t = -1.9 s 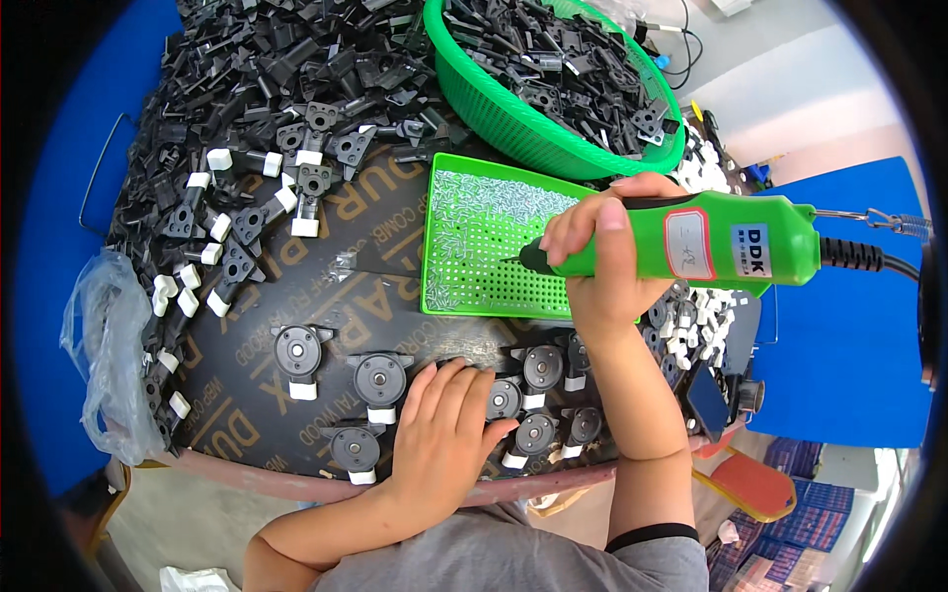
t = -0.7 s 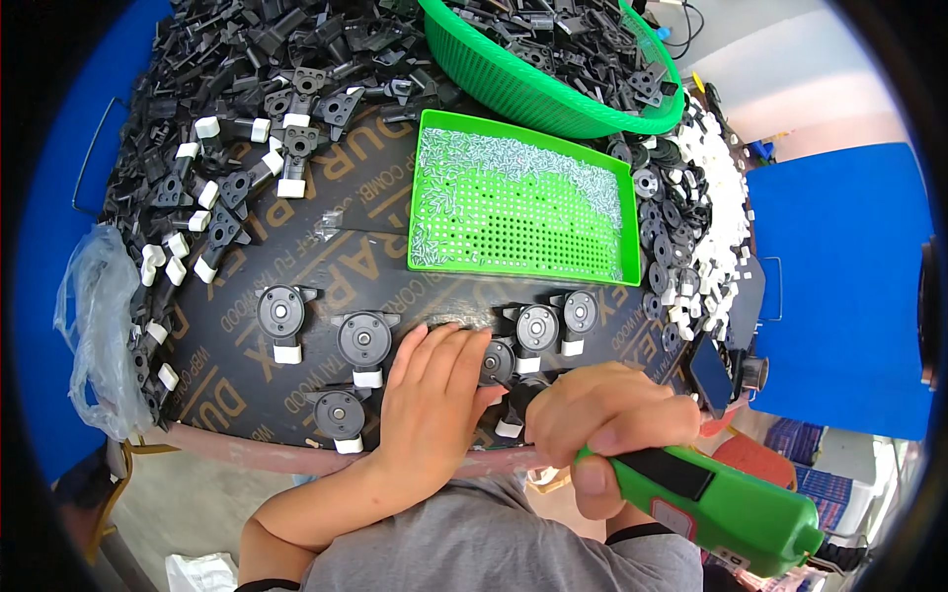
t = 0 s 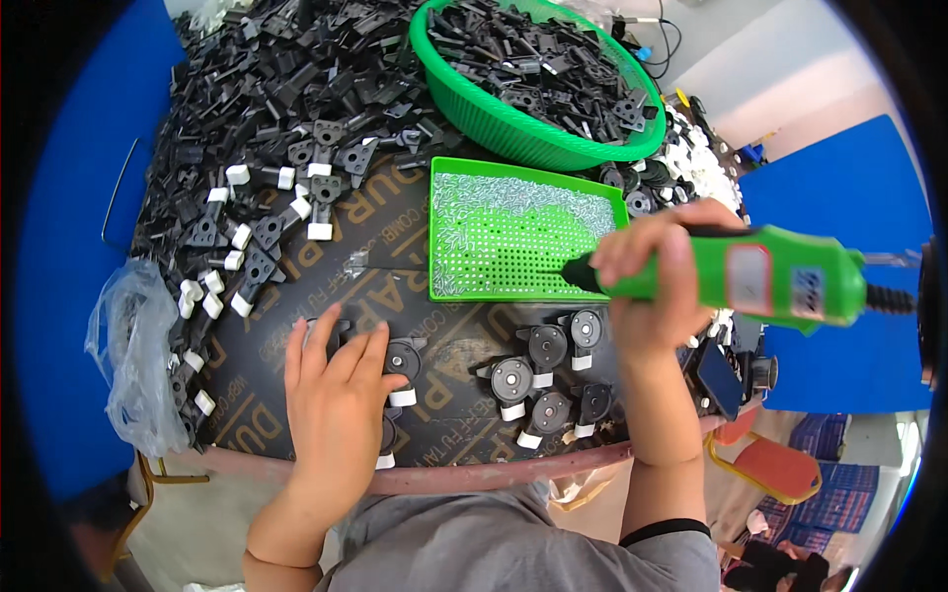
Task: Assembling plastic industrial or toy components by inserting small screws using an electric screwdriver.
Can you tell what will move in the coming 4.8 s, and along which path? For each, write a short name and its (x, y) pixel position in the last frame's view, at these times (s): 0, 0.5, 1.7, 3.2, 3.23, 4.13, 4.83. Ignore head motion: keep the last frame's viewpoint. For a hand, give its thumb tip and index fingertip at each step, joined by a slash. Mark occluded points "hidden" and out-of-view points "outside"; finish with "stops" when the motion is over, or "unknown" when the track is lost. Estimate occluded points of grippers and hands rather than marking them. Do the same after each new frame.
green electric screwdriver: (729, 275) (675, 207) (736, 418) (643, 233) (643, 235) (643, 458) (653, 225)
round black component with white tab: (397, 360) (479, 383) (473, 382) (484, 384) (484, 384) (489, 381) (493, 382)
left hand: (398, 380)/(377, 327) (472, 404)/(463, 353) (481, 404)/(458, 358) (493, 420)/(476, 359) (493, 419)/(476, 360) (491, 408)/(479, 362) (508, 415)/(483, 367)
right hand: (677, 236)/(685, 204) (595, 177)/(614, 155) (709, 432)/(734, 363) (555, 211)/(574, 181) (554, 211)/(574, 181) (515, 456)/(538, 412) (581, 201)/(595, 171)

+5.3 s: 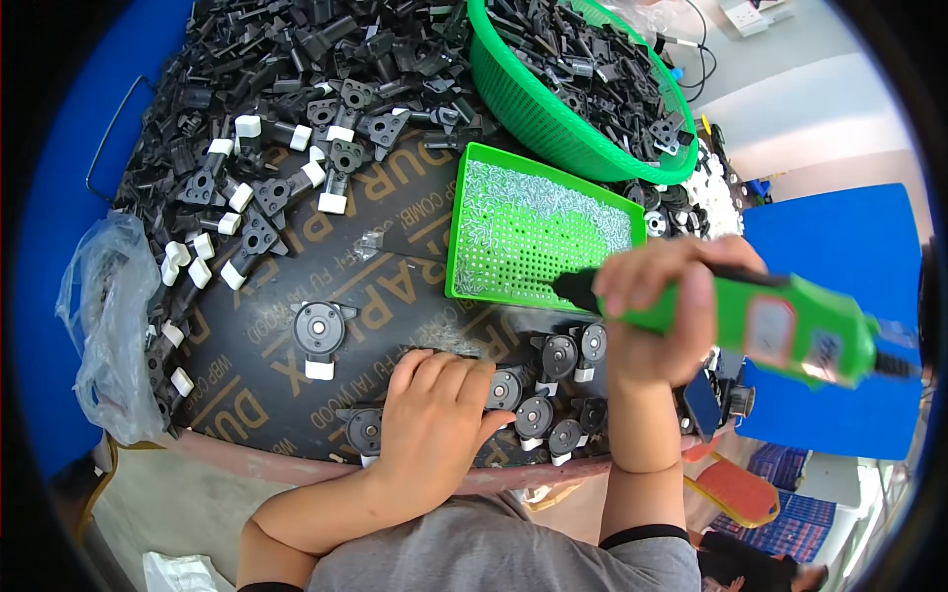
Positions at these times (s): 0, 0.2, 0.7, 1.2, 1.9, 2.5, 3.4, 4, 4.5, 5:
green electric screwdriver: (741, 315) (757, 478) (694, 494) (686, 495) (706, 250) (764, 432) (660, 509) (693, 269) (743, 431) (638, 521)
round black component with white tab: (366, 429) (366, 429) (366, 429) (366, 429) (386, 426) (465, 410) stops
left hand: (509, 422)/(491, 368) (507, 421)/(501, 361) (499, 419)/(501, 367) (500, 417)/(502, 365) (398, 455)/(394, 402) (474, 435)/(469, 381) (478, 436)/(474, 382) (482, 444)/(470, 375) (479, 440)/(470, 378) (476, 436)/(469, 377)
right hand: (699, 275)/(716, 243) (720, 480)/(752, 426) (621, 511)/(653, 451) (582, 499)/(623, 449) (643, 209)/(656, 185) (735, 414)/(756, 360) (532, 511)/(563, 478) (624, 221)/(642, 201) (735, 417)/(751, 355) (540, 514)/(591, 466)

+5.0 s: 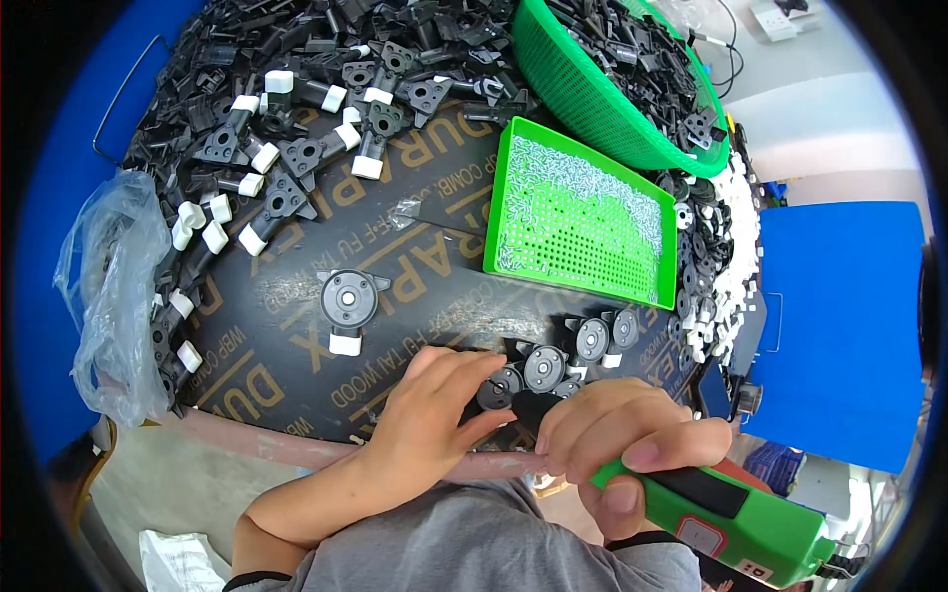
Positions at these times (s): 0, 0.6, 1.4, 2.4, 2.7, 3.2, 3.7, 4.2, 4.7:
green electric screwdriver: (693, 503) (772, 360) (786, 378) (691, 526) (681, 525) (686, 512) (782, 323) (735, 260) (779, 389)
round black component with white tab: (348, 299) (348, 299) (348, 299) (348, 299) (348, 299) (348, 299) (352, 304) (473, 374) (474, 377)
right hand: (597, 500)/(648, 449) (737, 322)/(752, 281) (764, 338)/(777, 305) (601, 516)/(651, 483) (603, 533)/(648, 494) (587, 512)/(631, 471) (760, 279)/(765, 245) (677, 209)/(693, 187) (762, 374)/(780, 316)

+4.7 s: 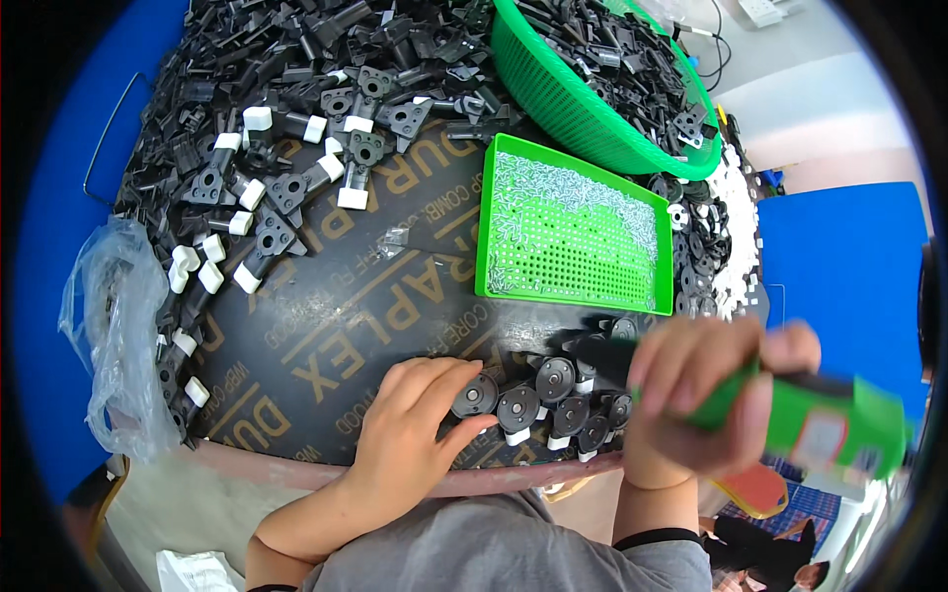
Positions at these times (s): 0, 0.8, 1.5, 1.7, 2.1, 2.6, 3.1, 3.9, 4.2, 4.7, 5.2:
green electric screwdriver: (770, 410) (689, 485) (690, 470) (750, 432) (724, 274) (776, 414) (645, 527) (747, 314) (719, 258) (727, 269) (673, 544)
right hand: (753, 396)/(773, 335) (634, 513)/(670, 439) (597, 467)/(632, 417) (712, 424)/(749, 358) (676, 222)/(689, 195) (775, 383)/(788, 326) (559, 546)/(608, 471) (719, 280)/(739, 235) (658, 209)/(678, 181) (675, 229)/(689, 198) (588, 543)/(632, 495)

